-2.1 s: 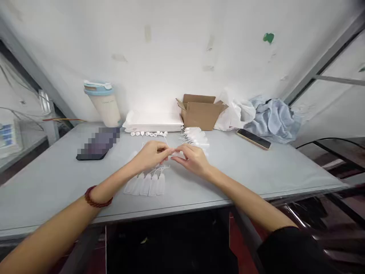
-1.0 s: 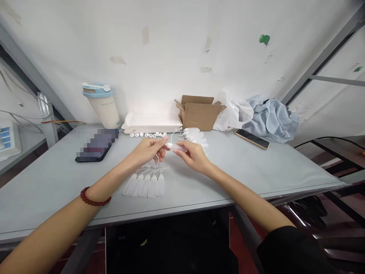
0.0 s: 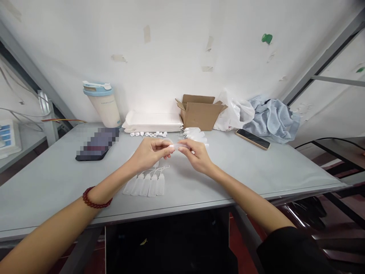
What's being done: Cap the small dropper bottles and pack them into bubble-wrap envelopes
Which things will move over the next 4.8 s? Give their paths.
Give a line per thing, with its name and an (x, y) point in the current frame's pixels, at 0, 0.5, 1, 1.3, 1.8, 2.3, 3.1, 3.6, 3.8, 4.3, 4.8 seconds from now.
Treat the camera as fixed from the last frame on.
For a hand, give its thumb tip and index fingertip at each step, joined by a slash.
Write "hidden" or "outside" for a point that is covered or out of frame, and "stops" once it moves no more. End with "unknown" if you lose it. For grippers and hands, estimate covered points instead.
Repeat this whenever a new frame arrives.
small translucent dropper bottle: (178, 147) (178, 148) (179, 147) (179, 147) (179, 148) (197, 129) (199, 133) (196, 131) stops
small white bottle cap: (172, 147) (171, 148) (172, 148) (173, 148) (174, 149) (191, 128) (192, 132) (190, 131) (189, 131) hidden hidden
small white bottle cap: (132, 134) (132, 134) (132, 134) (132, 134) (132, 134) (132, 134) (132, 134) (133, 135) (133, 135) (133, 134) (142, 135)
left hand: (176, 149)/(174, 154) (174, 143)/(171, 156) (176, 145)/(170, 159) (177, 150)/(171, 158) (176, 153)/(172, 154) (144, 133)/(147, 135) (131, 138)/(136, 133) (132, 139)/(135, 136) (132, 139)/(135, 137) (134, 136)/(134, 134) (149, 136)/(152, 135)
right hand: (179, 147)/(176, 146) (178, 150)/(175, 146) (179, 149)/(175, 145) (180, 145)/(177, 148) (181, 141)/(181, 148) (198, 129)/(197, 126) (200, 131)/(198, 129) (204, 130)/(198, 126) (204, 128)/(199, 123) (192, 133)/(193, 135) (163, 192)/(158, 189)

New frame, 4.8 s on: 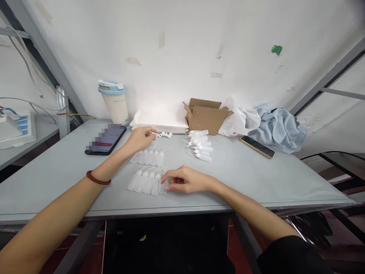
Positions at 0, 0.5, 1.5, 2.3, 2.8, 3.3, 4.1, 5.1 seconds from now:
small translucent dropper bottle: (164, 185) (175, 168) (177, 157) (177, 154) (179, 150) (179, 150) stops
small white bottle cap: (154, 134) (163, 138) (179, 144) (178, 144) (178, 146) (179, 145) (179, 147) (182, 149)
left hand: (156, 136)/(158, 135) (164, 137)/(163, 137) (178, 145)/(178, 147) (178, 145)/(178, 145) (177, 147)/(175, 146) (177, 146)/(176, 144) (178, 145)/(175, 154) (180, 148)/(173, 158)
right hand: (166, 191)/(161, 187) (174, 172)/(172, 173) (177, 160)/(181, 161) (179, 158)/(186, 155) (179, 151)/(181, 152) (182, 146)/(182, 153) (183, 145)/(183, 149) (180, 151)/(179, 152)

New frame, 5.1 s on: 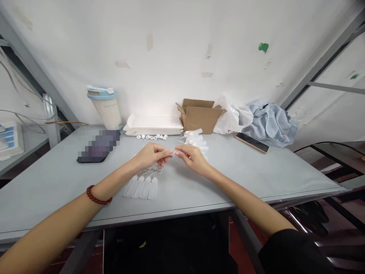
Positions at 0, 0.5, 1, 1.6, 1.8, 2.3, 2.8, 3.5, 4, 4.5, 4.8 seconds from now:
small translucent dropper bottle: (177, 153) (177, 152) (178, 153) (177, 155) (188, 141) (198, 131) (196, 129) (195, 132) stops
small translucent dropper bottle: (153, 189) (153, 189) (153, 189) (153, 189) (153, 189) (153, 189) (153, 189) (153, 189) (153, 189) (158, 189) (164, 182)
small white bottle cap: (171, 153) (172, 153) (173, 154) (170, 155) (180, 139) (192, 130) (190, 130) (189, 132) (188, 132) hidden hidden
left hand: (174, 150)/(168, 161) (176, 151)/(172, 159) (177, 151)/(167, 165) (175, 158)/(165, 160) (149, 139)/(149, 142) (134, 143)/(143, 139) (136, 143)/(141, 144) (140, 143)/(141, 144) (142, 142)/(143, 142) (139, 142)/(142, 143) (142, 138)/(142, 137)
right hand: (175, 153)/(174, 153) (178, 145)/(184, 158) (179, 148)/(178, 157) (176, 146)/(185, 157) (184, 138)/(185, 146) (200, 132)/(200, 129) (198, 127)/(198, 123) (202, 127)/(197, 124) (162, 181)/(154, 176) (158, 201)/(152, 191) (163, 190)/(159, 186)

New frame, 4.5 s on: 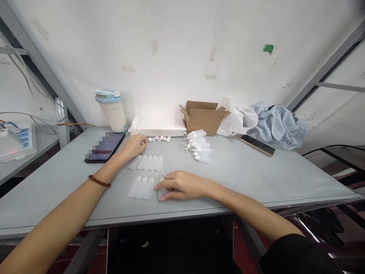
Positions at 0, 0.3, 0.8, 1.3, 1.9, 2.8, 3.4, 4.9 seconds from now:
small translucent dropper bottle: (161, 190) (167, 184) (176, 159) (177, 158) (176, 155) (180, 157) (179, 152) (181, 153)
small white bottle cap: (147, 140) (148, 139) (166, 144) (172, 153) (171, 151) (174, 154) (173, 152) (176, 154)
left hand: (143, 143)/(146, 144) (147, 140)/(146, 139) (170, 145)/(170, 141) (174, 153)/(174, 150) (173, 152)/(173, 151) (177, 157)/(177, 160) (177, 154)/(177, 154) (178, 152)/(172, 165)
right hand: (161, 202)/(156, 192) (166, 192)/(162, 187) (174, 164)/(173, 164) (180, 164)/(173, 168) (182, 159)/(174, 165) (180, 151)/(178, 149) (183, 147)/(183, 154) (180, 151)/(179, 154)

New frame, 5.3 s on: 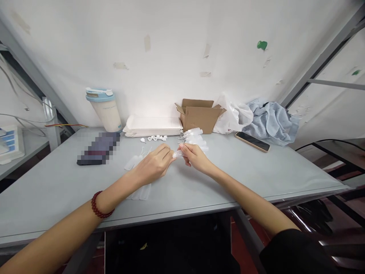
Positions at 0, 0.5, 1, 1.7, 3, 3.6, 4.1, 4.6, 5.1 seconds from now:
small translucent dropper bottle: (179, 153) (178, 151) (178, 154) (195, 131) stops
small translucent dropper bottle: (156, 164) (156, 164) (156, 164) (156, 164) (156, 164) (162, 161) (169, 154) (169, 154) (169, 151)
small white bottle cap: (175, 155) (172, 151) (173, 154) (188, 132) (189, 132) hidden hidden hidden hidden
small white bottle cap: (143, 140) (143, 140) (143, 140) (143, 140) (142, 141) (139, 141) (156, 145) (165, 149) (164, 149)
left hand: (174, 159)/(173, 162) (174, 152)/(170, 161) (174, 156)/(167, 167) (137, 139)/(140, 139) (139, 143)/(144, 142) (140, 142)/(142, 141) (162, 144)/(160, 146) (167, 148)/(169, 147) (167, 147)/(168, 149)
right hand: (180, 144)/(180, 155) (180, 143)/(185, 155) (178, 149)/(183, 160) (200, 131)/(195, 128) (162, 167)/(155, 161) (162, 168)/(159, 165) (168, 161)/(165, 161) (171, 162)/(166, 163) (175, 157)/(169, 161)

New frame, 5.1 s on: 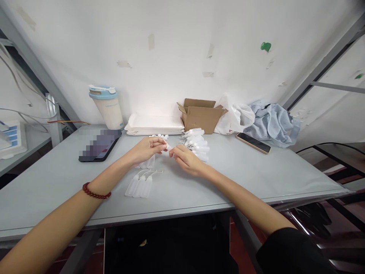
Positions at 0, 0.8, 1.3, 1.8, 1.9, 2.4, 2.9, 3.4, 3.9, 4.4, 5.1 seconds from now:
small translucent dropper bottle: (171, 150) (176, 150) (175, 151) (177, 151) (176, 151) (177, 152) (176, 149) (177, 149) (179, 149) stops
small white bottle cap: (167, 147) (169, 148) (169, 151) (171, 150) (170, 150) (171, 152) (171, 149) (172, 149) (173, 149) (173, 149) (175, 151)
left hand: (169, 146)/(170, 147) (171, 150)/(171, 148) (172, 149)/(170, 159) (174, 151)/(174, 153) (173, 146)/(172, 155) (174, 153)/(173, 155) (174, 147)/(173, 152) (175, 149)/(171, 157) (175, 151)/(175, 152) (177, 147)/(170, 161) (175, 155)/(177, 155)
right hand: (176, 156)/(170, 159) (178, 147)/(178, 147) (177, 149)/(177, 149) (178, 146)/(179, 147) (178, 146)/(179, 147) (178, 147)/(179, 148) (176, 147)/(177, 147) (176, 150)/(174, 148) (178, 144)/(181, 154) (179, 147)/(176, 149) (179, 142)/(190, 151)

